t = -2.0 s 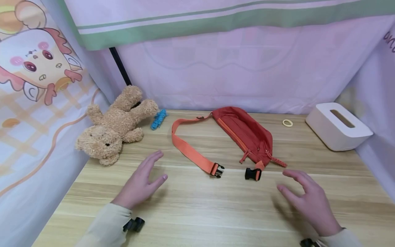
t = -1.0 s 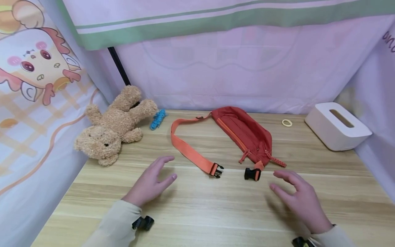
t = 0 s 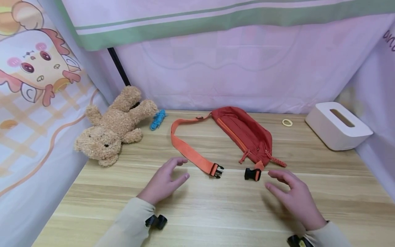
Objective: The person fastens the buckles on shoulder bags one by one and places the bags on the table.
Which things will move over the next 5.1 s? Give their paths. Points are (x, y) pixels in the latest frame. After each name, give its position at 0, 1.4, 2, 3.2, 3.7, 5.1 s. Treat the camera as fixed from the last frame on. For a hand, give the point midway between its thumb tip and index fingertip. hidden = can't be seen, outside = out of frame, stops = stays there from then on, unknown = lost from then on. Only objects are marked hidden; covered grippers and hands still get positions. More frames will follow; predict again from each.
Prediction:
left hand: (186, 167) (205, 171) (209, 170) (212, 170) (212, 171) (213, 174)
right hand: (263, 176) (259, 173) (256, 172) (254, 171) stops

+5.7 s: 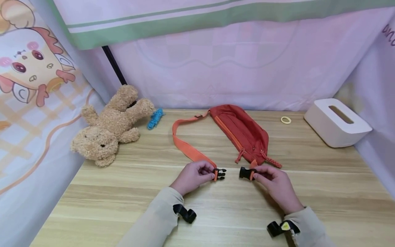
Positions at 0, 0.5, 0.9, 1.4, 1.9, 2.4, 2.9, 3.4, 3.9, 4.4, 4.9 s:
right hand: (250, 172) (246, 172) (244, 172) (243, 172) (241, 173) (240, 173) (240, 173) (238, 174) (236, 175) (234, 172) (233, 172)

